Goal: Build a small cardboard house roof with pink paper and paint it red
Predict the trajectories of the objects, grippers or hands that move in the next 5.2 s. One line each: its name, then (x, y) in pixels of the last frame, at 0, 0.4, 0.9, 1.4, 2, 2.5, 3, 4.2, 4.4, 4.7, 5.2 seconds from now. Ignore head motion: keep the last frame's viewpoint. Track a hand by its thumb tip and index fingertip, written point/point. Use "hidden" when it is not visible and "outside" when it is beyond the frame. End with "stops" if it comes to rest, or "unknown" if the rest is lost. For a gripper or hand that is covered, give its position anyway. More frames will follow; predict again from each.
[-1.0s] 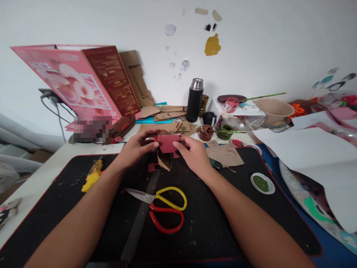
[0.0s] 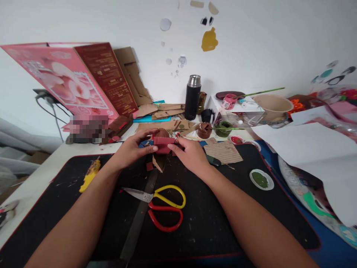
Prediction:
pink paper piece: (163, 145) (163, 147) (163, 147) (163, 145) (165, 140) (167, 141) (168, 140) (167, 139) (167, 140) (167, 140) (165, 136)
small cardboard house: (161, 149) (161, 149) (161, 149) (163, 141) (164, 132) (166, 132) (167, 133) (170, 133) (170, 133) (170, 134) (168, 131)
left hand: (160, 147)/(160, 131) (154, 144)/(150, 125) (161, 159)/(153, 168) (162, 151)/(158, 155) (162, 145)/(159, 144) (163, 143)/(160, 144) (159, 139)/(162, 140) (166, 142)/(162, 144) (166, 142)/(162, 144) (167, 143)/(163, 145) (162, 139)/(163, 142)
right hand: (169, 145)/(171, 149) (168, 147)/(172, 152) (168, 147)/(172, 153) (168, 147)/(172, 153) (170, 143)/(176, 151) (170, 139)/(175, 140) (173, 140)/(174, 140) (171, 141)/(173, 144) (170, 141)/(173, 144) (170, 141)/(172, 143) (172, 139)/(173, 138)

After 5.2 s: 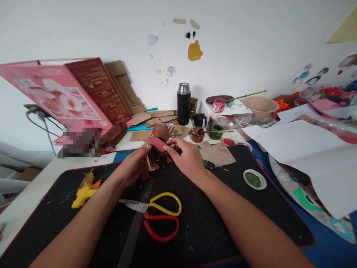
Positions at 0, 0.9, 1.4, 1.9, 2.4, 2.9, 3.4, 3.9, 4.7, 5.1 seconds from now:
pink paper piece: (158, 144) (160, 145) (158, 146) (159, 143) (158, 147) (152, 151) (132, 138) (130, 137) (116, 133) (110, 132)
red and yellow scissors: (153, 211) (153, 211) (153, 211) (153, 211) (153, 211) (153, 211) (153, 211) (151, 211) (152, 198) (152, 173)
left hand: (155, 146)/(157, 149) (156, 148)/(156, 155) (155, 148)/(154, 153) (154, 148)/(154, 151) (150, 147)/(146, 146) (149, 150)/(148, 152) (132, 136)/(129, 141) (129, 135)/(127, 141) (114, 131)/(114, 139) (108, 131)/(114, 140)
right hand: (164, 146)/(166, 145) (168, 144)/(169, 145) (167, 147)/(167, 148) (170, 142)/(170, 144) (167, 146)/(168, 147) (162, 152)/(162, 152) (140, 207)/(146, 190) (148, 224)/(152, 205) (148, 203)/(147, 194) (146, 163)/(151, 169)

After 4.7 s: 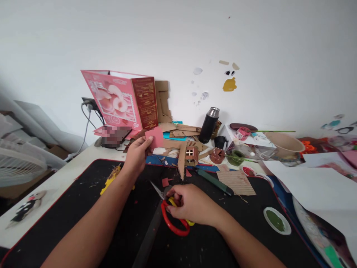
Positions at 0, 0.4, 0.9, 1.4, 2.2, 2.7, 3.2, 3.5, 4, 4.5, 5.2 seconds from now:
pink paper piece: (155, 138) (154, 137) (173, 154) (176, 160) (167, 152) (162, 144) (160, 144) (158, 142) (161, 144) (166, 144) (169, 147)
red and yellow scissors: (170, 206) (179, 182) (177, 178) (167, 182) (166, 183) (166, 183) (184, 177) (192, 172) (184, 182) (189, 177) (188, 180)
left hand: (156, 137)/(151, 143) (156, 137)/(153, 144) (174, 153)/(175, 154) (177, 155)/(180, 156) (170, 147)/(171, 153) (164, 143)/(164, 151) (160, 140)/(160, 141) (158, 138)/(154, 143) (161, 140)/(158, 149) (170, 146)/(167, 151) (173, 149)/(170, 154)
right hand: (167, 210)/(166, 201) (178, 172)/(177, 177) (183, 169)/(180, 169) (173, 178)/(173, 180) (166, 187)/(168, 183) (161, 193)/(169, 175) (178, 173)/(176, 171) (198, 164)/(179, 163) (174, 178)/(169, 173) (179, 170)/(176, 171) (178, 172)/(174, 173)

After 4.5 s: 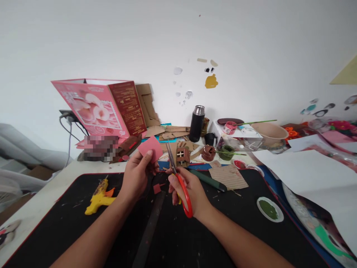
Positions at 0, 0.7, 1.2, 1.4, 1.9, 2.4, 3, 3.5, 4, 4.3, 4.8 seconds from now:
pink paper piece: (151, 150) (155, 152) (154, 152) (155, 153) (155, 153) (156, 154) (157, 154) (154, 153) (157, 155) (158, 156) (156, 153)
red and yellow scissors: (178, 181) (177, 183) (177, 184) (178, 183) (177, 182) (178, 182) (178, 186) (176, 187) (178, 189) stops
left hand: (154, 151)/(153, 156) (158, 154)/(157, 159) (158, 153)/(156, 159) (160, 154)/(158, 159) (160, 154)/(157, 160) (162, 155)/(158, 160) (163, 155)/(160, 159) (160, 154)/(156, 160) (162, 156)/(158, 163) (163, 157)/(160, 163) (161, 155)/(158, 159)
right hand: (166, 175)/(165, 175) (164, 177)/(163, 179) (164, 178)/(163, 179) (164, 177)/(164, 179) (163, 178)/(165, 179) (163, 177)/(167, 181) (164, 179)/(168, 185) (163, 180)/(161, 181) (163, 181)/(163, 183) (167, 176)/(169, 188) (167, 176)/(170, 186)

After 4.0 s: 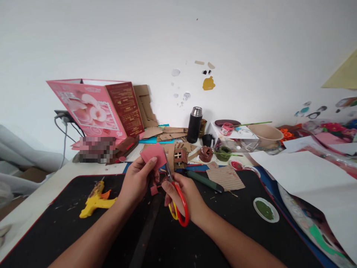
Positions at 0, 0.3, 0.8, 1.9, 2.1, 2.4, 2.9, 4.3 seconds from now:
pink paper piece: (154, 156) (155, 157) (153, 154) (165, 165) (163, 170) (165, 176) (149, 150) (157, 158)
red and yellow scissors: (175, 191) (176, 189) (176, 189) (185, 177) (182, 178) (185, 175) (179, 181) (178, 185)
left hand: (159, 157)/(155, 164) (160, 158)/(158, 164) (158, 156)/(156, 160) (166, 163)/(166, 161) (163, 161)/(162, 163) (164, 171)/(159, 170) (151, 152)/(144, 156) (160, 160)/(152, 161)
right hand: (160, 182)/(160, 185) (164, 177)/(166, 189) (165, 177)/(167, 187) (172, 170)/(177, 176) (168, 175)/(175, 178) (173, 167)/(176, 173) (174, 173)/(161, 175) (165, 176)/(167, 187)

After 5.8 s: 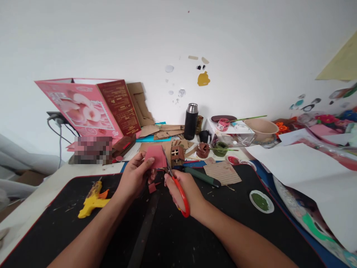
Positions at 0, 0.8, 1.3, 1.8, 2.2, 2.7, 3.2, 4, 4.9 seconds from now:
pink paper piece: (156, 156) (154, 156) (154, 158) (157, 159) (157, 159) (157, 160) (158, 160) (121, 140) (140, 146)
red and yellow scissors: (175, 182) (174, 184) (174, 184) (175, 184) (176, 185) (175, 187) (171, 190) (153, 218) (153, 215)
left hand: (158, 158)/(149, 159) (156, 157)/(148, 159) (157, 159)/(148, 160) (160, 160)/(152, 160) (161, 160)/(153, 161) (161, 161)/(153, 161) (160, 160)/(152, 162) (125, 143)/(115, 150) (140, 149)/(135, 155)
right hand: (162, 175)/(167, 185) (156, 181)/(160, 183) (155, 183)/(160, 183) (161, 175)/(167, 188) (162, 177)/(168, 189) (163, 178)/(166, 189) (160, 182)/(161, 193) (146, 230)/(145, 217) (152, 223)/(152, 216)

